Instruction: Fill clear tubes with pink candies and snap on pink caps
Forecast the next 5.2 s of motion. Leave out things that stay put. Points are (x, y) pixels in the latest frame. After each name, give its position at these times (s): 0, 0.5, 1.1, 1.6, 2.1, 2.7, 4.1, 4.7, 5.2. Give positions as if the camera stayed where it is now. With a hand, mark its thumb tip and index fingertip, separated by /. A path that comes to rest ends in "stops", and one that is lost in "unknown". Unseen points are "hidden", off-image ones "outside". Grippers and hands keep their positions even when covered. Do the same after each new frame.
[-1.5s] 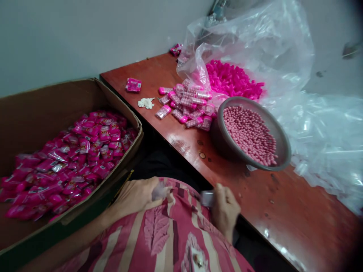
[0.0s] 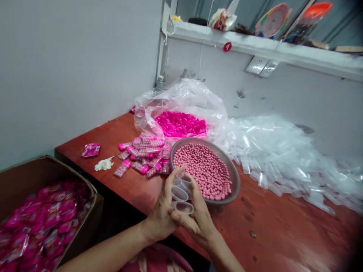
clear plastic tube: (181, 193) (200, 160) (209, 161) (210, 160) (206, 158) (201, 156) (197, 157) (180, 134) (167, 136)
left hand: (191, 208)/(177, 169) (209, 164)/(206, 149) (221, 165)/(216, 152) (200, 151)/(191, 144) unknown
right hand: (174, 213)/(186, 174) (212, 165)/(211, 151) (205, 173)/(213, 150) (214, 165)/(211, 153) (190, 168)/(184, 165) (198, 161)/(194, 151) (203, 163)/(204, 163) (184, 126)/(185, 127) (180, 128)/(181, 128)

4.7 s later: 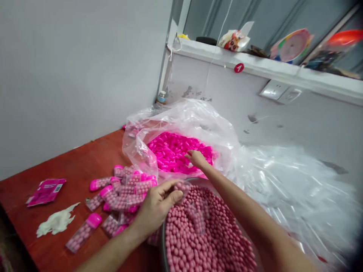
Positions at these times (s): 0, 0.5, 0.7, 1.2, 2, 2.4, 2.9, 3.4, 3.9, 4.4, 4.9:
clear plastic tube: (180, 189) (161, 184) (153, 186) (161, 204) (167, 215) (163, 202) (175, 212) (171, 196) (148, 200) hidden hidden
clear plastic tube: (199, 222) (199, 222) (199, 222) (199, 222) (199, 222) (199, 222) (199, 222) (199, 222) (202, 216) (209, 222) (206, 213)
pink cap: hidden hidden (181, 152) (168, 203) (174, 214) (170, 189) (185, 208) (180, 191) hidden hidden hidden
left hand: (183, 193)/(186, 184) (164, 185)/(167, 182) (157, 188)/(161, 182) (163, 205)/(169, 196) (170, 213)/(173, 223) (167, 196)/(173, 189) (176, 211)/(182, 201) (170, 194)/(172, 182) (166, 194)/(167, 180) (206, 224)/(213, 221) (203, 215)/(208, 210)
right hand: (185, 155)/(187, 156) (181, 157)/(182, 156) (178, 156)/(177, 150) (173, 209)/(166, 202) (180, 220)/(169, 209) (195, 200)/(188, 183) (187, 205)/(180, 200) (193, 196)/(187, 188) (198, 225)/(202, 208) (211, 232)/(207, 215) (212, 191)/(210, 194)

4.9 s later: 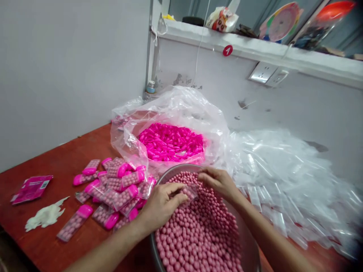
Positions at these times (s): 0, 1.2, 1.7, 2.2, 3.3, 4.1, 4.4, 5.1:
clear plastic tube: (189, 193) (179, 193) (181, 201) (182, 205) (166, 176) (125, 176) stops
pink cap: hidden (185, 183) (188, 192) (191, 202) (172, 167) (123, 167) stops
left hand: (186, 196)/(192, 191) (183, 195)/(188, 190) (183, 201)/(190, 200) (186, 207)/(191, 213) (168, 177)/(170, 168) (176, 189)/(179, 170) (189, 193)/(193, 186) (190, 195)/(194, 192)
right hand: (198, 174)/(197, 178) (193, 194)/(187, 189) (192, 206)/(189, 203) (196, 210)/(182, 186) (181, 196)/(188, 163) (186, 194)/(190, 192) (195, 195)/(193, 184) (198, 168)/(194, 165)

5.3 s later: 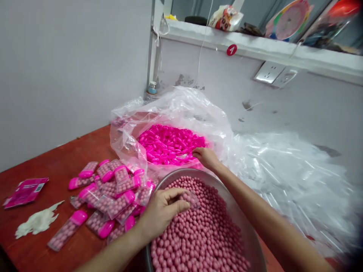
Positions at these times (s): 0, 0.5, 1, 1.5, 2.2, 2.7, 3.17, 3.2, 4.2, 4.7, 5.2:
clear plastic tube: (190, 200) (186, 196) (185, 200) (183, 214) (181, 213) (154, 183) hidden hidden hidden hidden hidden
clear plastic tube: hidden hidden hidden hidden hidden (194, 207) (190, 198) (189, 198) (189, 209) (184, 196) (184, 193)
pink cap: hidden hidden (192, 196) (191, 212) (192, 212) (162, 174) hidden hidden hidden hidden hidden
left hand: (190, 203)/(196, 197) (186, 197)/(193, 187) (188, 203)/(195, 201) (187, 213)/(196, 209) (188, 213)/(196, 202) (156, 183)/(156, 168) (159, 192)/(164, 175) (166, 195)/(171, 178) (188, 209)/(195, 210) (185, 199)/(188, 195) (183, 195)/(187, 188)
right hand: (194, 153)/(192, 155) (187, 148)/(185, 148) (197, 202)/(189, 190) (195, 219)/(187, 208) (194, 206)/(187, 201) (197, 189)/(193, 183) (190, 200)/(191, 196) (191, 199)/(191, 195) (196, 221)/(200, 220) (177, 139)/(178, 141) unknown

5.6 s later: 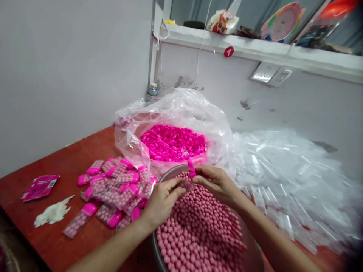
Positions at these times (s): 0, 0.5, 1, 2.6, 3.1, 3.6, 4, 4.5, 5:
clear plastic tube: (184, 185) (182, 201) (187, 197) hidden hidden hidden hidden hidden hidden
pink cap: (191, 169) (188, 195) (195, 194) hidden hidden hidden hidden hidden hidden
bunch of clear plastic tubes: hidden hidden hidden hidden (230, 226) (211, 230) (197, 214) (210, 236) (232, 241)
left hand: (185, 189)/(189, 180) (189, 203)/(192, 208) (189, 200)/(194, 199) unknown
right hand: (194, 176)/(189, 175) (194, 205)/(187, 199) (192, 205)/(184, 184) (288, 227)/(293, 223) (235, 243)/(225, 213) (216, 245)/(208, 203) (274, 207)/(274, 209) (298, 225)/(293, 224) (260, 250)/(245, 237)

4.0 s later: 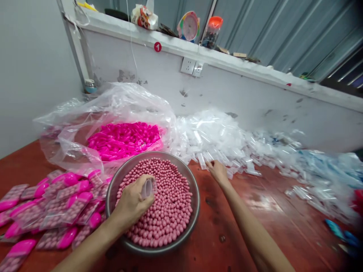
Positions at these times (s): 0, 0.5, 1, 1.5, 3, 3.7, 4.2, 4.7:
bunch of clear plastic tubes: (149, 188) (156, 198) (172, 193) (153, 191) hidden (144, 181) (144, 175) (148, 182)
left hand: (151, 193)/(155, 184) (158, 194)/(162, 183) (163, 194)/(167, 189) (162, 202)/(157, 183) unknown
right hand: (206, 162)/(208, 163) (217, 166)/(217, 168) (185, 188)/(181, 186) (165, 203)/(157, 183) (152, 191)/(151, 193) (141, 185)/(141, 173) (149, 178)/(146, 167) (153, 185)/(147, 179)

